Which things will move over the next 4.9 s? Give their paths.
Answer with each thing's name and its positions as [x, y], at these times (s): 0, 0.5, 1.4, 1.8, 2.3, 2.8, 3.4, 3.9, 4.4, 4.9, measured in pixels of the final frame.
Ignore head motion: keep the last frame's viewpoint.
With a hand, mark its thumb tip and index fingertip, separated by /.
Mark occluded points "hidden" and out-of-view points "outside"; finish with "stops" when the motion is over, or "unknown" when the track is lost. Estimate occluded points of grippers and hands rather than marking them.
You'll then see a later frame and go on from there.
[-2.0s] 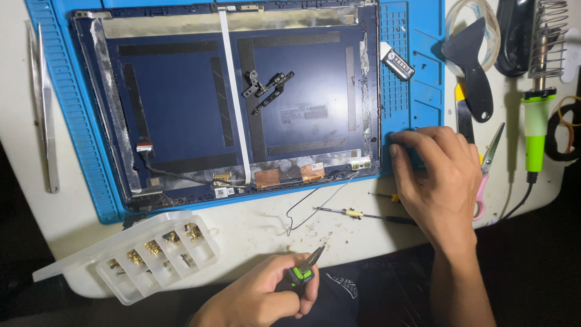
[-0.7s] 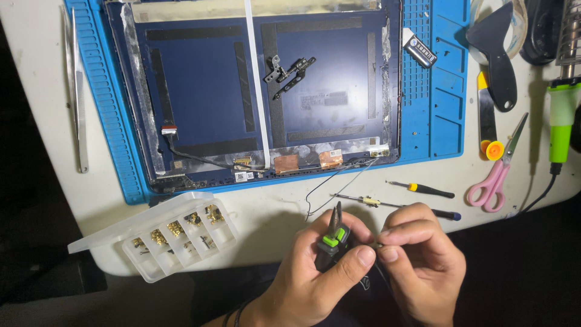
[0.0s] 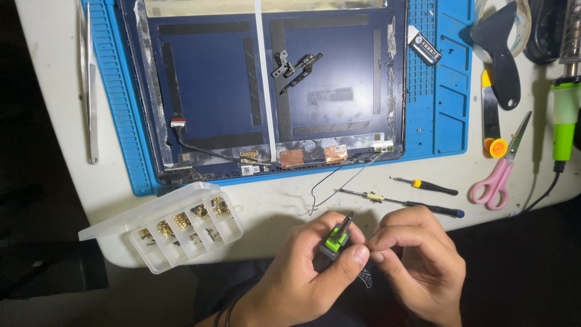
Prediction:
green and black needle-nose pliers: [336, 241] [353, 265] [347, 269] [337, 257] [314, 240] [313, 233] [319, 242] [346, 250] [346, 251] [334, 247]
long screwdriver with taped magnet: [399, 202] [399, 202] [399, 202] [399, 202] [406, 200] [413, 230] [437, 240] [402, 251] [470, 116] [460, 130]
tiny screw with threaded insert: [386, 243] [388, 248] [377, 251] [357, 230] [329, 211] [322, 201] [347, 215] [366, 227] [369, 224] [352, 223]
left hand: [363, 249]/[359, 252] [359, 276]/[357, 270] [354, 282]/[354, 293] [341, 279]/[348, 287] [324, 252]/[331, 262] [333, 229]/[345, 231] [350, 244]/[345, 248] [370, 257]/[358, 265] [374, 259]/[358, 266] [363, 254]/[350, 261]
right hand: [372, 248]/[374, 246] [390, 252]/[396, 251] [382, 250]/[383, 248] [436, 191]/[444, 178] [422, 200]/[431, 199] [440, 237]/[440, 232] [449, 248]/[441, 241] [373, 255]/[374, 253] [458, 144]/[458, 139] [449, 152]/[458, 148]

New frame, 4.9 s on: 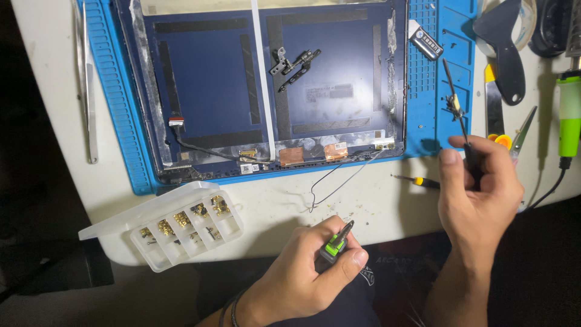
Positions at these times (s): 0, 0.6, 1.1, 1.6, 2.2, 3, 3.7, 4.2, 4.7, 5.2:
green and black needle-nose pliers: [334, 246] [328, 246] [331, 253] [336, 252] [334, 258] [338, 266] [344, 262] stops
long screwdriver with taped magnet: [462, 126] [426, 263] [426, 265] [432, 272] [438, 268] [446, 280] [431, 241] [423, 211] [427, 213] [447, 242]
tiny screw with threaded insert: [352, 222] [350, 218] [356, 233] [366, 244] [362, 249] [366, 259] [378, 264] [377, 262] stops
left hand: [364, 253]/[350, 260] [357, 250]/[333, 260] [358, 253]/[333, 261] [337, 257]/[334, 250] [338, 260]/[335, 255] [339, 268]/[339, 260] [314, 233]/[324, 251] [320, 230]/[324, 251] [341, 229]/[324, 250] [341, 231]/[325, 247]
right hand: [452, 149]/[461, 145] [444, 265]/[443, 258] [446, 263]/[439, 259] [451, 279]/[437, 270] [449, 275]/[453, 238] [462, 269]/[477, 252] [383, 270]/[370, 257] [385, 265]/[381, 262] [387, 263]/[388, 262] [378, 263]/[378, 257]

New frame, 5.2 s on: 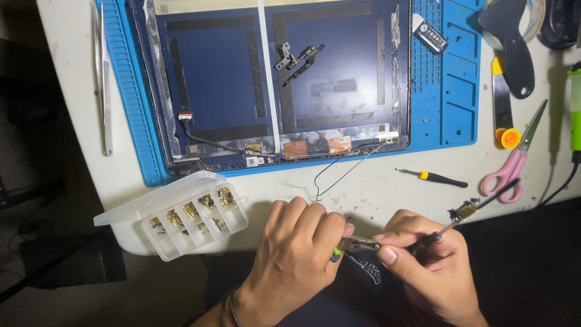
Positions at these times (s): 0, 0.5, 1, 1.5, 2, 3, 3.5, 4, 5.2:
green and black needle-nose pliers: [346, 245] [349, 248] [348, 245] [348, 239] [320, 238] [324, 240] [321, 239] [321, 241] [339, 244]
long screwdriver with taped magnet: [449, 227] [413, 193] [440, 198] [449, 207] [426, 247] [421, 246] [427, 245] [434, 247] [454, 244]
tiny screw with threaded insert: [379, 246] hidden hidden hidden hidden [352, 227] [345, 222] [340, 218] [363, 224]
left hand: [345, 219]/[328, 234] [338, 214]/[331, 235] [342, 211]/[329, 233] [346, 210]/[326, 232] [352, 240]/[334, 252] [345, 240]/[328, 238] [347, 233]/[324, 243] [346, 234]/[325, 249] [361, 238]/[342, 248]
right hand: [381, 251]/[381, 245] [387, 247]/[381, 250] [389, 246]/[389, 245] [380, 245]/[387, 248] [448, 251]/[434, 244] [456, 261]/[450, 250] [472, 278]/[449, 223] [462, 264]/[484, 245] unknown

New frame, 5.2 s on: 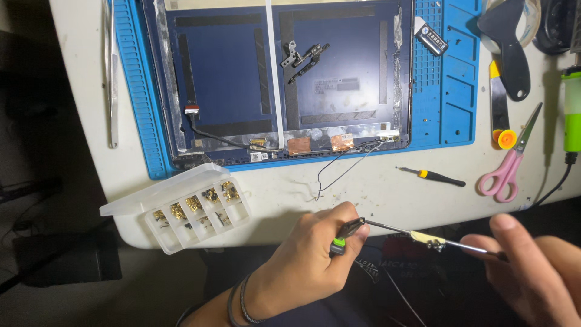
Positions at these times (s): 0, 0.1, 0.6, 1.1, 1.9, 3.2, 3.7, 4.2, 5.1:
green and black needle-nose pliers: [340, 239] [337, 238] [347, 246] [350, 248] [346, 236] [356, 255] [344, 244] [339, 240] [359, 255]
long screwdriver with taped magnet: [452, 240] [454, 239] [459, 243] [500, 242] [458, 189] [462, 216] [459, 248] [452, 233] [486, 236]
tiny screw with threaded insert: [363, 220] [362, 225] [372, 238] [378, 245] hidden [391, 246] hidden hidden hidden
left hand: [362, 233]/[343, 243] [357, 233]/[344, 236] [358, 243]/[351, 243] [351, 244]/[356, 239] [344, 226]/[341, 211] [377, 258]/[367, 256] [373, 246]/[371, 240] [364, 239]/[362, 241] [367, 262]/[359, 265]

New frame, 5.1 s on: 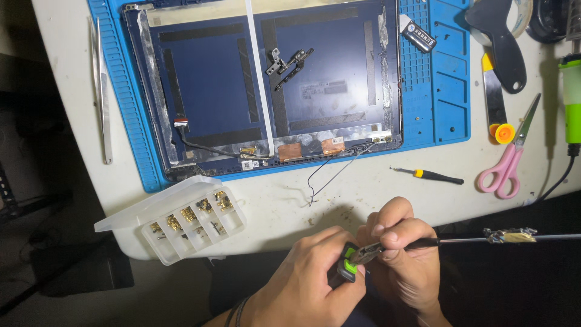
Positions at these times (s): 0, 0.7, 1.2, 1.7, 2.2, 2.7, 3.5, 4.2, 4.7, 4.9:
green and black needle-nose pliers: [351, 261] [352, 271] [352, 273] [352, 275] [351, 273] [346, 269] [350, 277] [352, 272] [354, 282] [350, 279]
long screwdriver with taped magnet: [478, 240] [462, 220] [456, 220] [456, 221] [459, 227] [468, 240] [451, 224] stops
tiny screw with threaded insert: hidden [386, 263] hidden hidden hidden hidden hidden hidden [371, 253] [368, 249]
left hand: [359, 268]/[351, 271] [357, 280]/[355, 278] [362, 279]/[351, 285] [364, 285]/[344, 292] [359, 285]/[364, 290] [360, 274]/[338, 285] [357, 304]/[362, 324] [364, 289]/[364, 301] [362, 312]/outside [357, 305]/[363, 322]
right hand: [385, 250]/[390, 244] [387, 252]/[387, 258] [386, 257]/[382, 257] [385, 258]/[377, 258] [383, 259]/[374, 256] [375, 254]/[369, 247] [375, 250]/[364, 242] [375, 247]/[367, 241] [382, 255]/[365, 249] [388, 255]/[365, 238]

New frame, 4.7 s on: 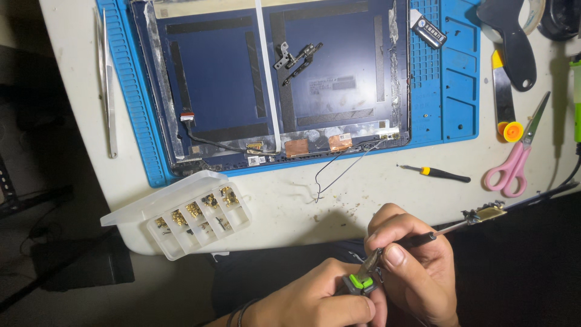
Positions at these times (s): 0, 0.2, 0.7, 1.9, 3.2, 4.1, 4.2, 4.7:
green and black needle-nose pliers: [362, 280] [358, 276] [335, 244] [339, 248] [344, 259] [348, 252] [351, 247] [356, 247]
long screwdriver with taped magnet: [462, 223] [459, 223] [437, 254] [439, 264] [443, 267] [508, 248] [507, 232] [456, 213]
tiny screw with threaded insert: [379, 251] [376, 247] [364, 235] [368, 243] [378, 259] [387, 257] [396, 254] hidden
left hand: [371, 310]/outside [366, 303]/[372, 320] [336, 250]/[330, 247] [335, 254]/[330, 253] [341, 261]/[336, 249] [345, 251]/[340, 243] [339, 242]/[333, 237] [321, 231]/[331, 229]
right hand: [391, 254]/[374, 247] [398, 253]/[374, 235] [447, 258]/[437, 243] [466, 256]/[449, 252] [467, 266]/[446, 275] [467, 242]/[467, 233] [443, 254]/[433, 233] [405, 254]/[398, 254]

